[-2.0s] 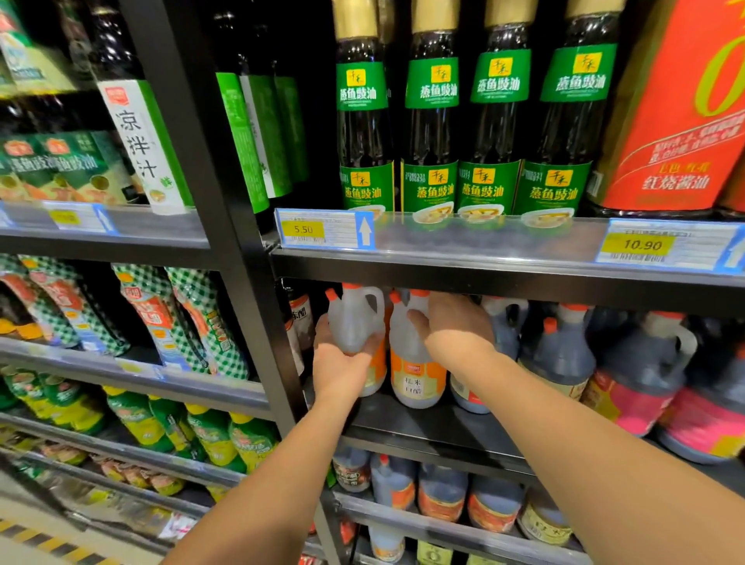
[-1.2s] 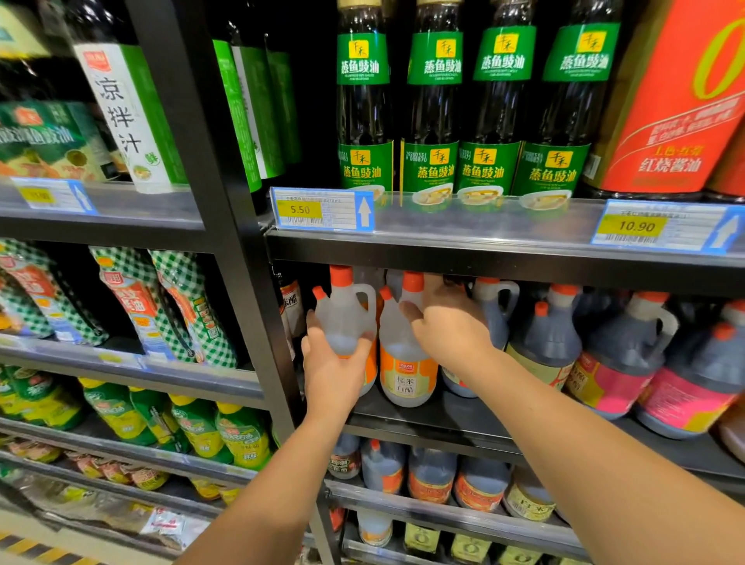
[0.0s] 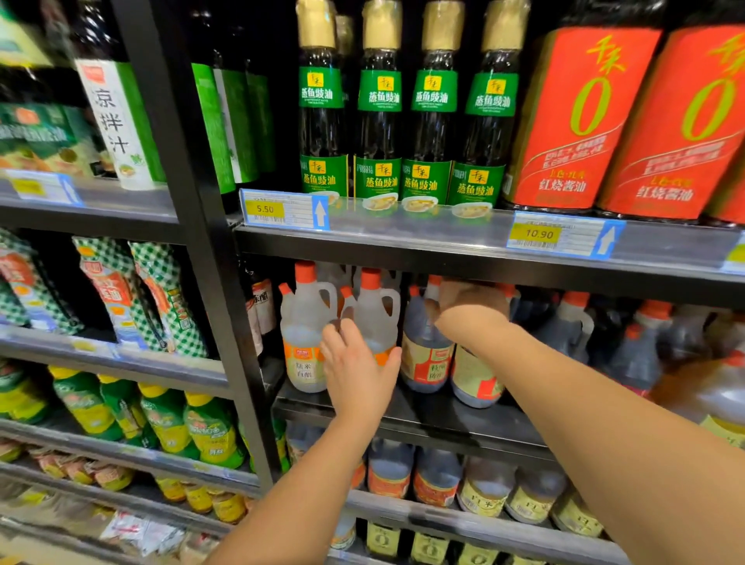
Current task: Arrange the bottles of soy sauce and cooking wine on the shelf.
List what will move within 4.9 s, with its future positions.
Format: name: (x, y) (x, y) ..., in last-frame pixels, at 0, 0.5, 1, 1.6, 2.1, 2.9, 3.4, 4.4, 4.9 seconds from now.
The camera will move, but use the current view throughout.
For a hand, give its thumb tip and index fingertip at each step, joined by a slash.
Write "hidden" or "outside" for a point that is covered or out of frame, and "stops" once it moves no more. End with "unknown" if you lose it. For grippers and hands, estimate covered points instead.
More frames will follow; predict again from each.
dark jug with cream-red label: (478, 373) (478, 373) (478, 373) (483, 353) (486, 354) (493, 362) (502, 353) stops
dark jug with pink-yellow label: (562, 338) (562, 338) (562, 338) (562, 338) (562, 338) (562, 338) (543, 381) (551, 367) (559, 371)
left hand: (396, 348)/(351, 325) (386, 352)/(353, 325) (386, 352)/(352, 333) (436, 370)/(407, 331) (453, 366)/(416, 341) (446, 368)/(415, 345) (473, 380)/(437, 341) (526, 372)/(486, 346) (518, 374)/(488, 354)
right hand: (427, 294)/(445, 290) (424, 296)/(439, 301) (426, 299)/(442, 319) (497, 325)/(516, 303) (497, 302)/(506, 306) (504, 317)/(518, 301) (537, 325)/(562, 335) (557, 313)/(572, 295) (584, 332)/(582, 335)

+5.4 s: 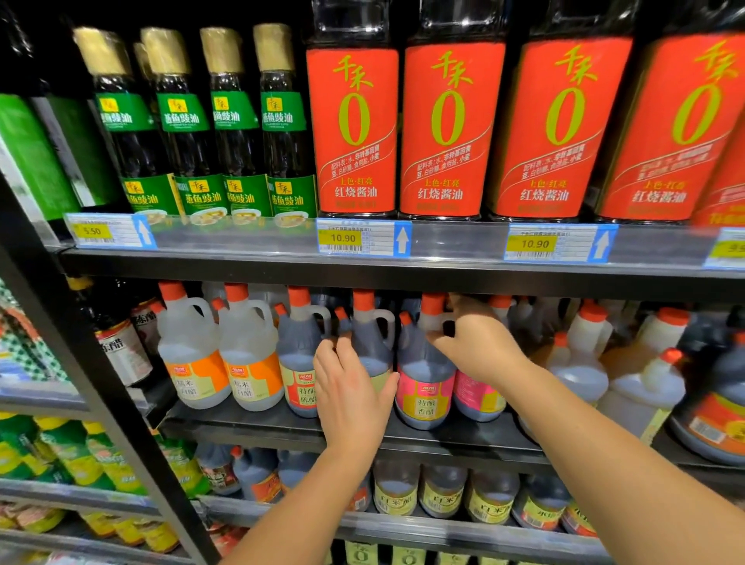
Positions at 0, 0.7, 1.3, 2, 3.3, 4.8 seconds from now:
dark jug with pink-yellow label: (481, 390) (491, 369) (500, 370) (490, 372) stops
translucent jug with yellow label: (573, 363) (573, 363) (573, 363) (573, 363) (570, 385) (570, 374)
translucent jug with yellow label: (643, 382) (643, 382) (643, 382) (643, 382) (643, 382) (657, 395)
left hand: (394, 375)/(347, 344) (456, 376)/(412, 356) (450, 377)/(416, 357) (450, 379)/(415, 361) (514, 393)/(473, 366) (590, 412)/(547, 365)
right hand: (438, 330)/(447, 323) (478, 325)/(494, 330) (489, 310)/(502, 290) (481, 310)/(502, 304) (587, 345)/(620, 363) (682, 355)/(719, 342)

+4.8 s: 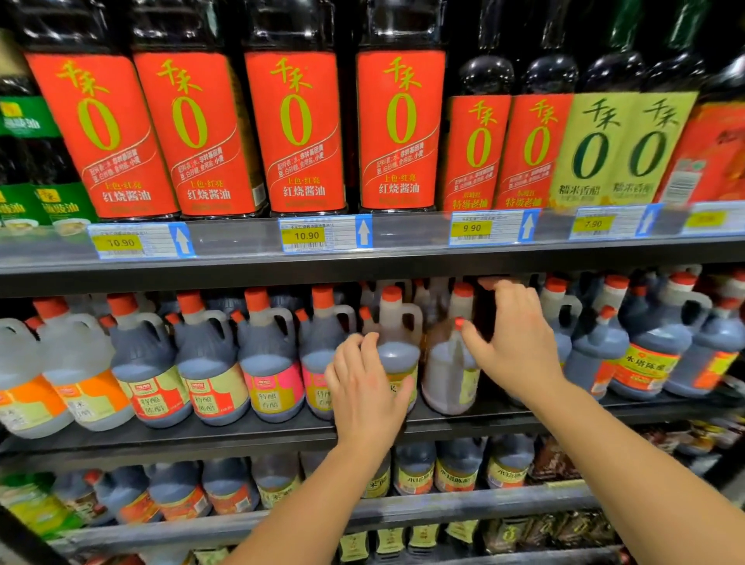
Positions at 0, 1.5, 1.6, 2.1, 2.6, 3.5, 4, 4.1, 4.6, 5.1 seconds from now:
translucent jug with yellow label: (451, 359) (454, 352) (454, 352) (474, 342) stops
dark jug with orange label: (554, 326) (554, 326) (554, 326) (533, 349) (527, 350) (526, 350) (529, 340) stops
left hand: (408, 381)/(373, 344) (409, 380)/(377, 344) (410, 380)/(377, 342) (492, 383)/(468, 345) (471, 385)/(469, 345) (482, 382)/(473, 347) (549, 382)/(541, 339) (550, 383)/(547, 340) (532, 386)/(538, 343) (522, 391)/(535, 344)
right hand: (466, 322)/(489, 307) (447, 330)/(482, 332) (444, 330)/(480, 330) (552, 312)/(584, 301) (548, 312)/(564, 284) (541, 313)/(566, 319) (636, 307)/(649, 296) (631, 316)/(631, 292) (599, 324)/(614, 269) (594, 322)/(627, 277)

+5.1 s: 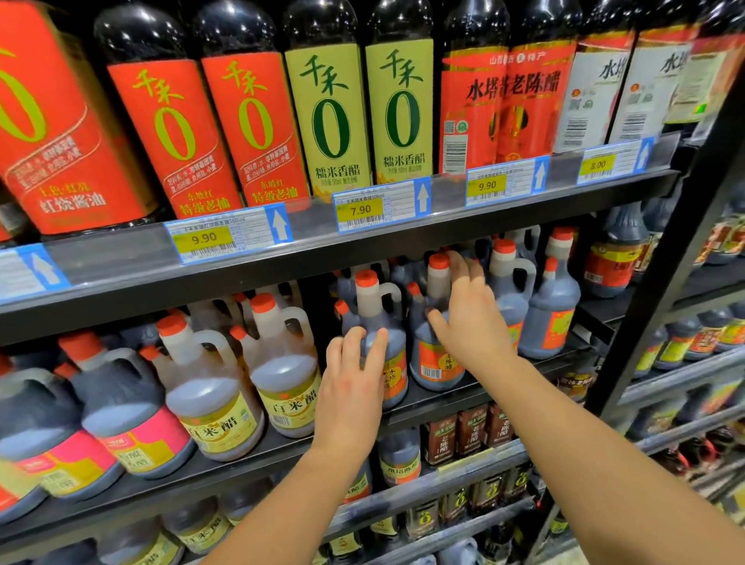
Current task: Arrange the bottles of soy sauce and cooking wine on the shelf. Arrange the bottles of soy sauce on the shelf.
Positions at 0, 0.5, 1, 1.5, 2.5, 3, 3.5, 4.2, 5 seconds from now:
dark jug with orange label: (434, 330) (429, 330) (436, 314) stops
left hand: (366, 396)/(373, 342) (364, 401)/(372, 344) (453, 486)/(455, 436) outside outside outside/(661, 559) (736, 564)/(711, 536) outside/(735, 515) outside
right hand: (430, 306)/(454, 253) (429, 310)/(453, 285) (522, 429)/(570, 396) outside outside outside outside outside outside

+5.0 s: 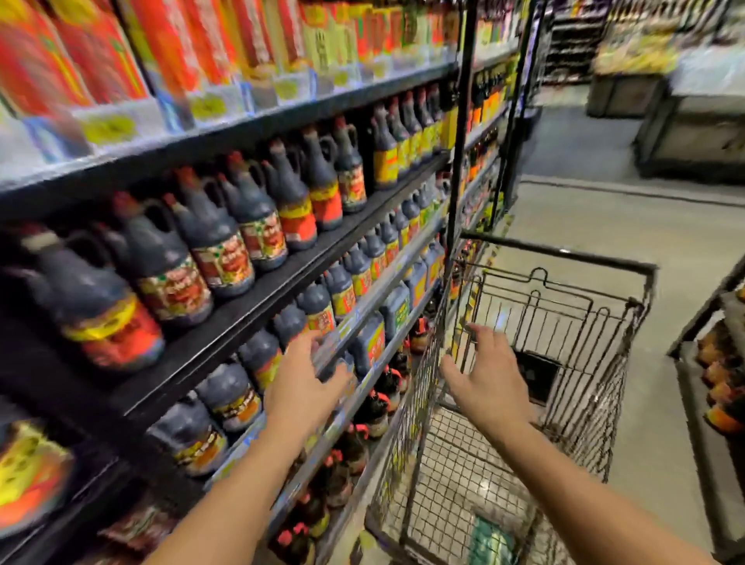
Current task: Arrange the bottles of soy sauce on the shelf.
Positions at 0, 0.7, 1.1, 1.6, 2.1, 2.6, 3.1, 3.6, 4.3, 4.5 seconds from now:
left hand: (343, 363)/(326, 338) outside outside outside outside outside outside outside outside outside
right hand: (442, 353)/(465, 322) outside outside outside outside outside outside outside outside outside

